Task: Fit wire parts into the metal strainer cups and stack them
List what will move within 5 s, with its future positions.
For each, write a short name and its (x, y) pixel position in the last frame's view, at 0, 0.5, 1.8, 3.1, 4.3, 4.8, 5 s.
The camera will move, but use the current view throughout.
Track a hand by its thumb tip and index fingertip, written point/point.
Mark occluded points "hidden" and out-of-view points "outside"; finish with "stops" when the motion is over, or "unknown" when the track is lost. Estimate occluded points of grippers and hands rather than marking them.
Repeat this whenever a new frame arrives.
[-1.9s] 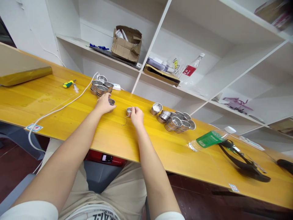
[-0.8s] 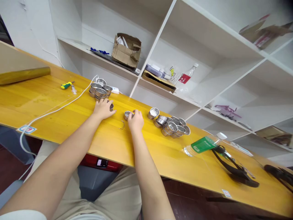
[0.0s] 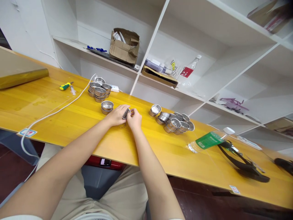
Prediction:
metal strainer cup: (127, 114) (125, 112) (115, 99) (110, 102) hidden (109, 101) (109, 101)
left hand: (127, 119)/(132, 108) (127, 116)/(128, 104) (119, 103)/(113, 91) (116, 106)/(112, 96) (120, 106)/(120, 107) (84, 201)/(85, 204) (92, 197)/(91, 196)
right hand: (129, 112)/(129, 112) (129, 110)/(127, 108) (148, 103)/(144, 111) (136, 109)/(133, 112) (128, 116)/(126, 118) stops

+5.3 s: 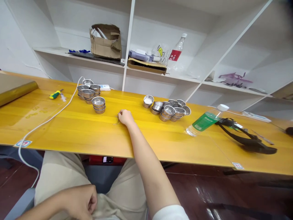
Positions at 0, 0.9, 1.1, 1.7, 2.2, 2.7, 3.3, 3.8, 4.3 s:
metal strainer cup: (98, 102) (100, 102) (99, 100) (114, 110) (114, 111) (115, 112) (115, 111) (113, 109) (112, 108)
left hand: outside (105, 105)/(97, 97) (105, 104)/(96, 94) (115, 115)/(116, 102) (115, 116)/(117, 105) (115, 118)/(119, 107) (122, 117)/(119, 106) (118, 115)/(118, 104) (117, 114)/(117, 105)
right hand: (119, 114)/(118, 116) (119, 111)/(119, 114) (120, 108)/(120, 112) (127, 100)/(127, 105) (121, 101)/(121, 105) (116, 104)/(117, 108) (117, 105)/(119, 109) (115, 105)/(123, 113) (115, 105)/(119, 109)

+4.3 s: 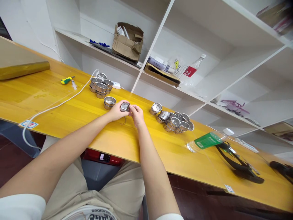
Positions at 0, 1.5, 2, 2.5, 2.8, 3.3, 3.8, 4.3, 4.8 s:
metal strainer cup: (125, 107) (124, 111) (125, 111) (124, 112) (125, 112) (125, 113) (124, 112) (131, 111) (129, 108)
left hand: (128, 113)/(129, 105) (127, 107)/(128, 107) (127, 107)/(128, 108) (129, 108)/(128, 108) (129, 108)/(128, 109) (129, 108)/(128, 109) (128, 105)/(127, 108) (117, 102)/(112, 93) (115, 105)/(111, 97)

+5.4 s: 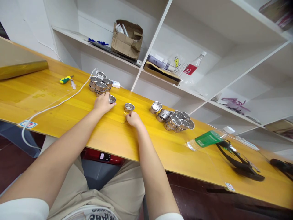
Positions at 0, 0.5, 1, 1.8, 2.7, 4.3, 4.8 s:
metal strainer cup: (112, 100) (117, 99) (121, 105) (124, 108) (126, 113) (130, 104) (130, 104)
left hand: (115, 103)/(110, 95) (117, 104)/(117, 92) (120, 111)/(123, 96) (122, 112)/(129, 102) (129, 121)/(131, 109) (115, 104)/(110, 96) (115, 105)/(111, 96)
right hand: (127, 116)/(126, 118) (126, 111)/(127, 111) (130, 106)/(132, 107) (130, 100)/(131, 109) (128, 107)/(132, 112) (134, 108)/(133, 112) (134, 110)/(133, 110)

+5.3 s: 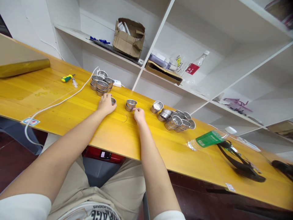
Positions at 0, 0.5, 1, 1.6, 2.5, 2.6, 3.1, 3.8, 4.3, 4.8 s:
metal strainer cup: (113, 101) (113, 102) (114, 101) (120, 103) (124, 109) (124, 109) (124, 111) (125, 107) (133, 102) (130, 100)
thin curved wire: (126, 119) (125, 120) (126, 111) (127, 108) hidden hidden hidden hidden hidden hidden
left hand: (115, 104)/(112, 95) (115, 106)/(112, 96) (115, 106)/(112, 96) (120, 109)/(121, 95) (123, 115)/(128, 102) (123, 115)/(128, 103) (126, 117)/(130, 107) (124, 114)/(127, 102) (127, 113)/(127, 98) (123, 106)/(122, 101)
right hand: (134, 110)/(132, 110) (125, 119)/(128, 118) (125, 113)/(126, 114) (128, 104)/(129, 105) (130, 105)/(133, 110) (130, 105)/(133, 110) (128, 106)/(133, 112) (127, 107)/(131, 108) (135, 101)/(140, 107) (136, 97)/(137, 101)

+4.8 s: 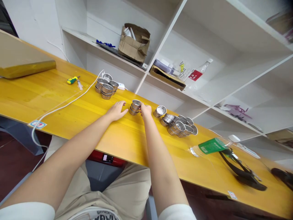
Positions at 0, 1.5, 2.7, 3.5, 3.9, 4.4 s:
metal strainer cup: (134, 111) (117, 96) stops
metal strainer cup: (135, 108) (117, 93) stops
metal strainer cup: (136, 105) (118, 89) stops
metal strainer cup: (161, 111) (161, 111) (150, 112) (131, 111) (131, 110) (144, 107)
metal strainer cup: (157, 114) (157, 114) (149, 115) (127, 113) (127, 113) (130, 108)
left hand: (127, 109)/(126, 104) (121, 111)/(121, 111) (123, 113)/(123, 112) (131, 120)/(132, 114) (131, 119)/(132, 112) (130, 112)/(126, 107)
right hand: (140, 100)/(141, 104) (116, 99)/(125, 90) (148, 113)/(148, 107) (126, 111)/(131, 102) (127, 111)/(132, 102) (137, 104)/(142, 100)

